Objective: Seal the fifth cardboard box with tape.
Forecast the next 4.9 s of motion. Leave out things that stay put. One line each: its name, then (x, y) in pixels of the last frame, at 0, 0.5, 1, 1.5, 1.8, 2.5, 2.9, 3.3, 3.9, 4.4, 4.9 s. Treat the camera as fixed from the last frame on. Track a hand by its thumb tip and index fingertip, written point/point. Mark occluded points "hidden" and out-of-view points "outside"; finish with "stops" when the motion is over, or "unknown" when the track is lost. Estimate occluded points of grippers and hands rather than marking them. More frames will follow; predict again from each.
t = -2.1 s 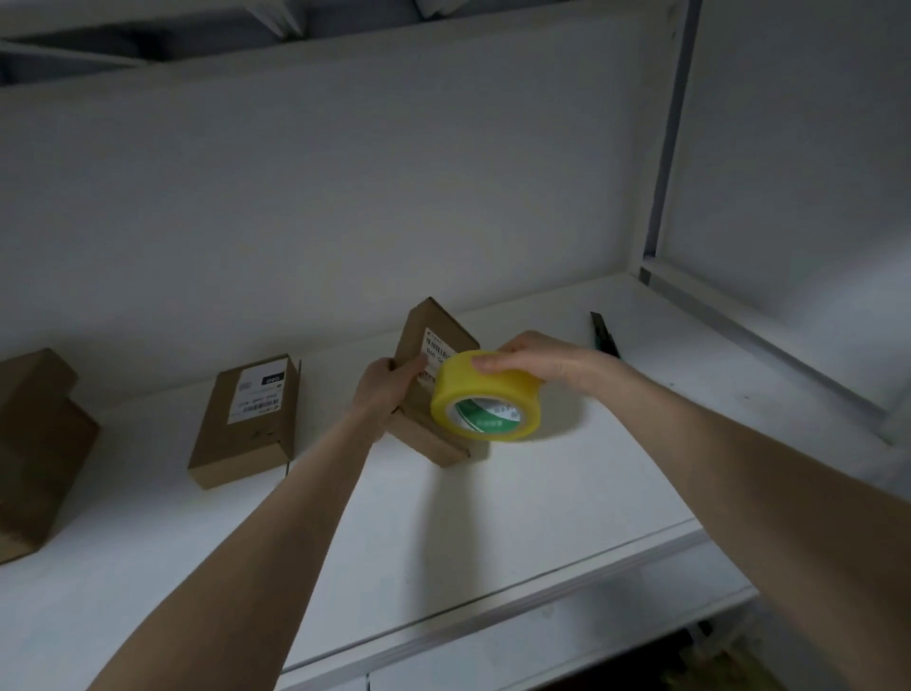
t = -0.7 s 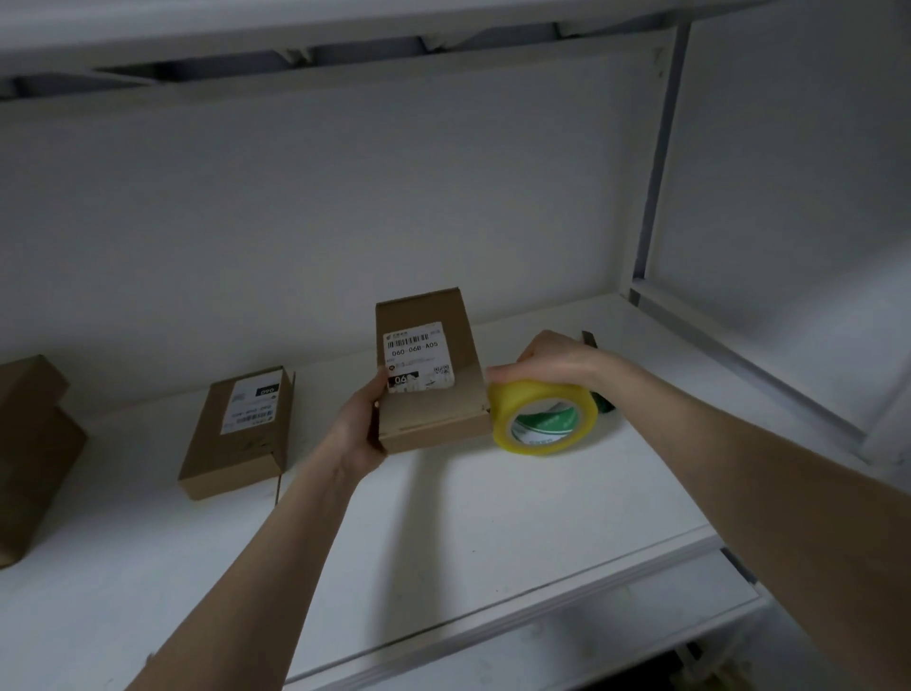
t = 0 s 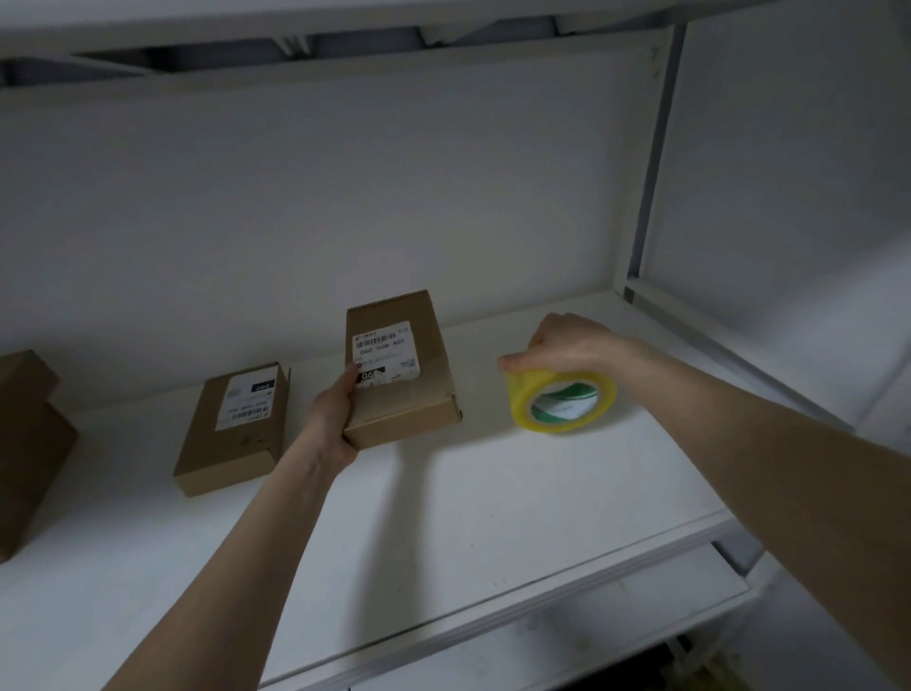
small cardboard box with white label: (400, 369) (419, 359) (456, 386) (457, 416) (447, 412) (448, 362) (444, 359) (443, 366) (444, 358) (464, 357) (464, 421)
yellow roll of packing tape: (561, 396) (527, 416) (528, 397) (519, 428) (509, 419) (566, 405) (576, 415) (548, 423) (573, 427) (533, 405) (530, 423)
left hand: (364, 363)/(385, 368) (381, 370)/(412, 370) (420, 345)/(441, 360) (456, 372)/(433, 388) (442, 373)/(434, 401) (408, 343)/(425, 356) (395, 352)/(421, 364) (392, 363)/(421, 368) (392, 355)/(420, 362) (432, 376)/(457, 386) (480, 367)/(475, 402)
right hand: (494, 354)/(542, 368) (470, 357)/(506, 387) (456, 358)/(507, 355) (461, 398)/(496, 404) (487, 381)/(503, 398) (511, 343)/(543, 369) (504, 364)/(555, 381) (496, 362)/(528, 398) (513, 374)/(552, 401) (483, 337)/(511, 369) (460, 395)/(496, 373)

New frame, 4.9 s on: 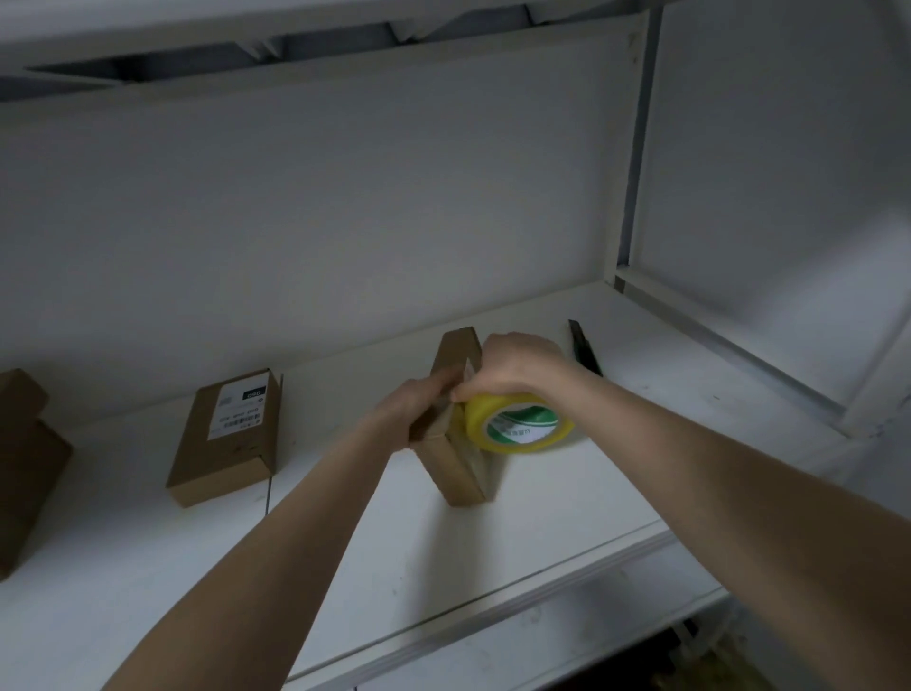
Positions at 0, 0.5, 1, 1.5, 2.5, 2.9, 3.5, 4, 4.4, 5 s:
small cardboard box with white label: (453, 420) (448, 407) (451, 380) (430, 383) (441, 428) (442, 423) (444, 418) (427, 415) stops
yellow roll of packing tape: (518, 419) (515, 415) (547, 417) (560, 428) (551, 451) (552, 436) (586, 414) (573, 424) stops
left hand: (466, 365)/(464, 400) (450, 370)/(441, 382) (432, 353)/(437, 358) (398, 361)/(408, 369) (491, 484)/(458, 417) (516, 474)/(461, 404) (500, 457)/(464, 402) (492, 449)/(456, 394) (492, 437)/(486, 394) (494, 400)/(483, 360)
right hand: (446, 395)/(483, 370) (468, 372)/(496, 394) (484, 372)/(520, 389) (485, 374)/(535, 389) (471, 440)/(505, 411) (487, 406)/(529, 409) (504, 402)/(540, 371) (514, 377)/(552, 383) (520, 377)/(551, 389) (540, 338)/(551, 375)

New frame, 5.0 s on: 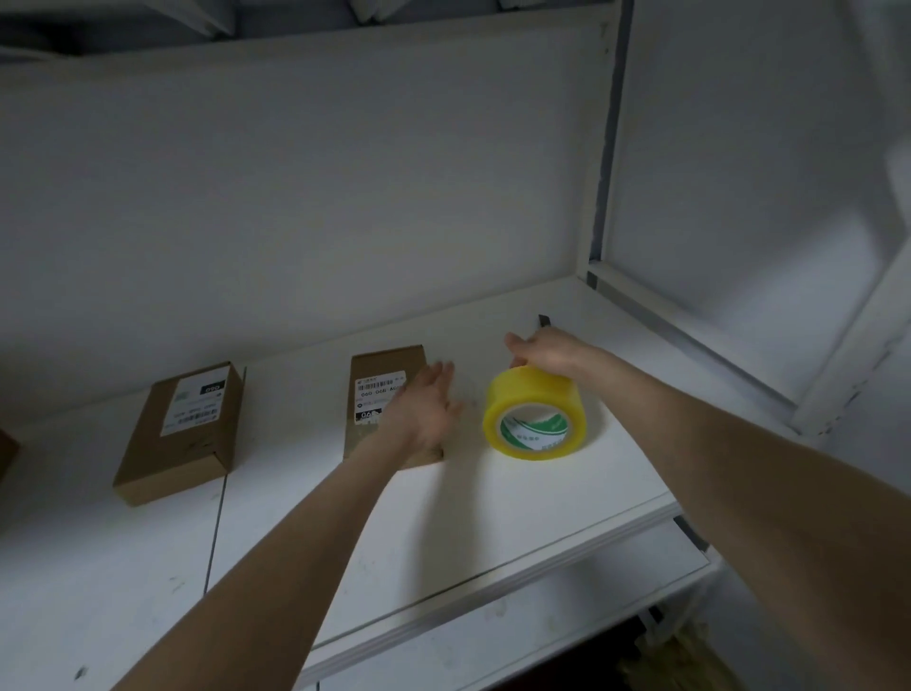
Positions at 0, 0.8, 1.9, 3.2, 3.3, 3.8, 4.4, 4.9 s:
yellow roll of packing tape: (534, 413) (521, 426) (534, 423) (529, 426) (529, 427) (529, 427) (562, 416) (605, 391)
green and black utility knife: (545, 323) (557, 345) (436, 400) (457, 479) (457, 476) (449, 482) (456, 395) (506, 434)
left hand: (455, 396)/(446, 355) (471, 352)/(469, 335) (428, 437)/(424, 418) (461, 471)/(465, 463) (462, 470)/(466, 463) (453, 478)/(458, 481) (456, 397)/(459, 409) (520, 349)/(516, 336)
right hand: (503, 334)/(514, 371) (547, 375)/(559, 372) (468, 418)/(503, 400) (484, 413)/(492, 409) (485, 414)/(492, 409) (480, 412)/(491, 407) (516, 381)/(530, 384) (571, 338)/(567, 338)

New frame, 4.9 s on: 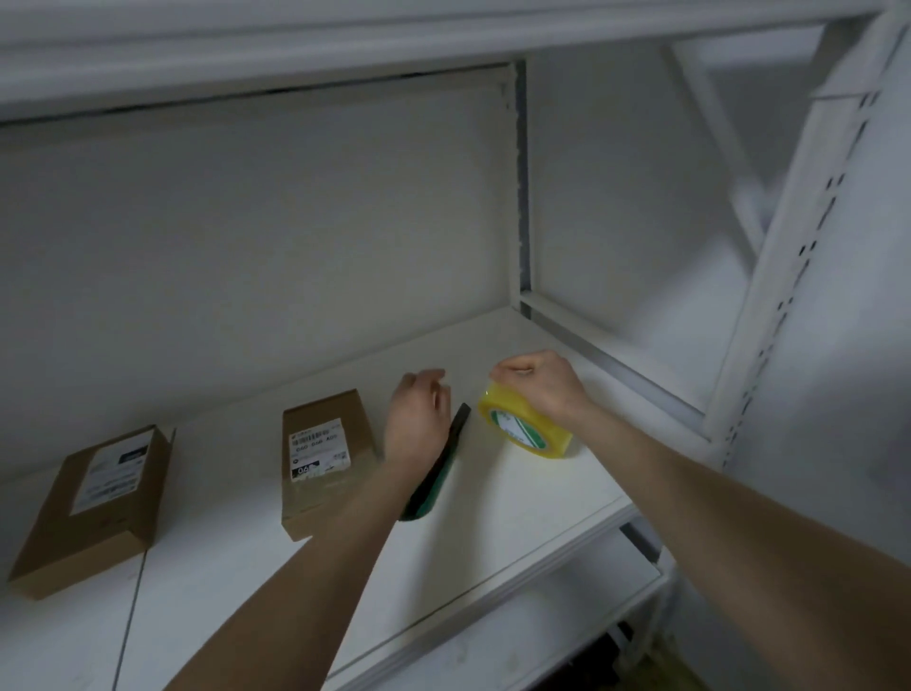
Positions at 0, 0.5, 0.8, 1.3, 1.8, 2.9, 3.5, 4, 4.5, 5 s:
yellow roll of packing tape: (525, 420) (537, 414) (546, 416) (539, 410) (523, 397) (523, 393) (538, 402) (544, 410) (546, 417) (546, 417)
green and black utility knife: (436, 467) (436, 467) (436, 467) (436, 467) (436, 467) (436, 467) (436, 467) (436, 467) (458, 443) (461, 439)
left hand: (443, 387)/(441, 374) (506, 369)/(501, 362) (516, 372)/(513, 379) (499, 371)/(507, 378) (475, 359)/(482, 362) (480, 360)/(485, 362) (488, 373)/(498, 378) (388, 401)/(392, 391) (293, 448)/(302, 426) (318, 474)/(292, 455)
right hand: (491, 372)/(488, 372) (510, 359)/(500, 365) (528, 358)/(519, 370) (515, 396)/(518, 365) (499, 391)/(491, 367) (498, 386)/(494, 377) (510, 394)/(515, 365) (501, 439)/(512, 405) (433, 437)/(443, 435) (353, 466)/(384, 434)

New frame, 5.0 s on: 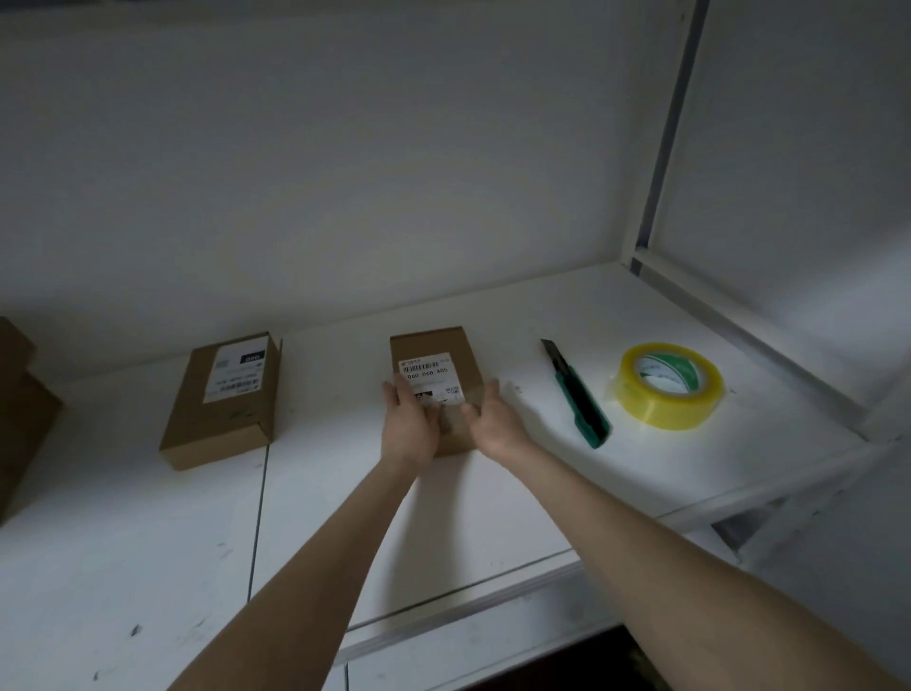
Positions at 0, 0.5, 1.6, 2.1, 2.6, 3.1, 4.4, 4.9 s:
small cardboard box with white label: (438, 389) (450, 345) (479, 394) (478, 401) stops
left hand: (429, 403)/(402, 381) (426, 353)/(388, 321) (440, 403)/(449, 404) (387, 396)/(372, 374) (377, 406)/(381, 389) (379, 407)/(391, 385) (431, 426)/(444, 414) (438, 422)/(450, 436)
right hand: (466, 402)/(493, 375) (486, 372)/(481, 364) (491, 381)/(518, 371) (442, 365)/(466, 325) (405, 403)/(425, 361) (417, 381)/(432, 353) (462, 386)/(478, 360) (462, 387)/(478, 360)

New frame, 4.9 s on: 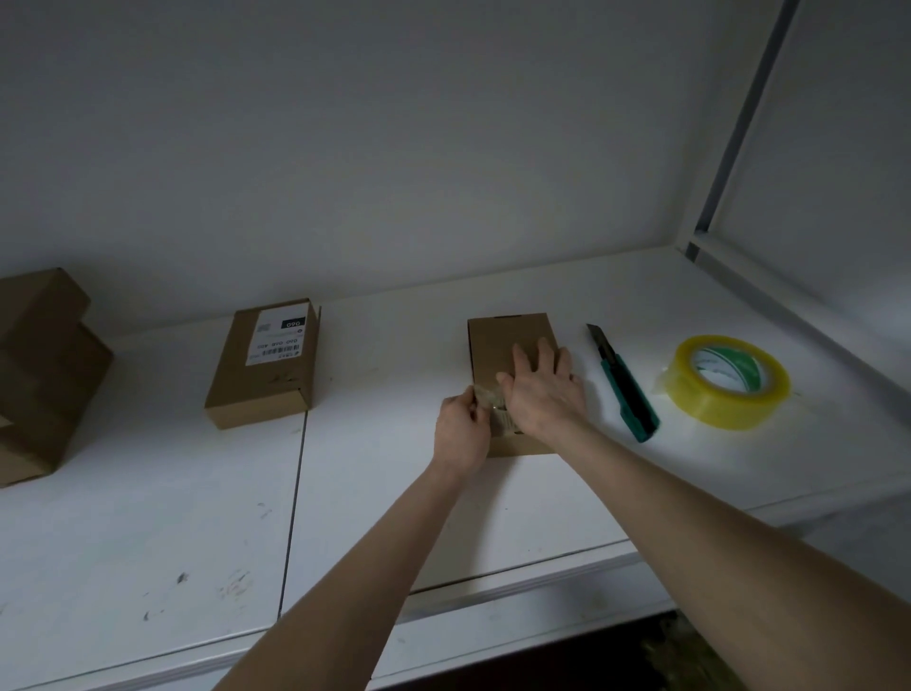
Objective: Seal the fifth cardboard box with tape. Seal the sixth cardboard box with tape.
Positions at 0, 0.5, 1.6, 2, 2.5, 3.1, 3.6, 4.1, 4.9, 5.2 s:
small cardboard box with white label: (518, 383) (518, 383) (518, 383) (524, 384) (396, 289) (146, 302) (132, 384) stops
small cardboard box with white label: (265, 362) (265, 362) (265, 362) (265, 362) (265, 362) (265, 362) (265, 362) (260, 362) (407, 331) (468, 340)
left hand: (478, 402)/(489, 417) (422, 376)/(410, 361) (438, 385)/(430, 367) (486, 382)/(479, 391) (434, 303)/(438, 321) (52, 313)/(84, 325) (47, 360)/(72, 341) (170, 367)/(176, 342) (351, 339)/(339, 338) (422, 355)/(405, 329)
right hand: (505, 368)/(521, 341) (468, 351)/(495, 317) (450, 374)/(474, 337) (543, 365)/(577, 366) (406, 332)/(441, 282) (160, 336)/(176, 336) (132, 375)/(154, 387) (251, 350)/(280, 329) (441, 380)/(453, 368) (518, 407)/(524, 371)

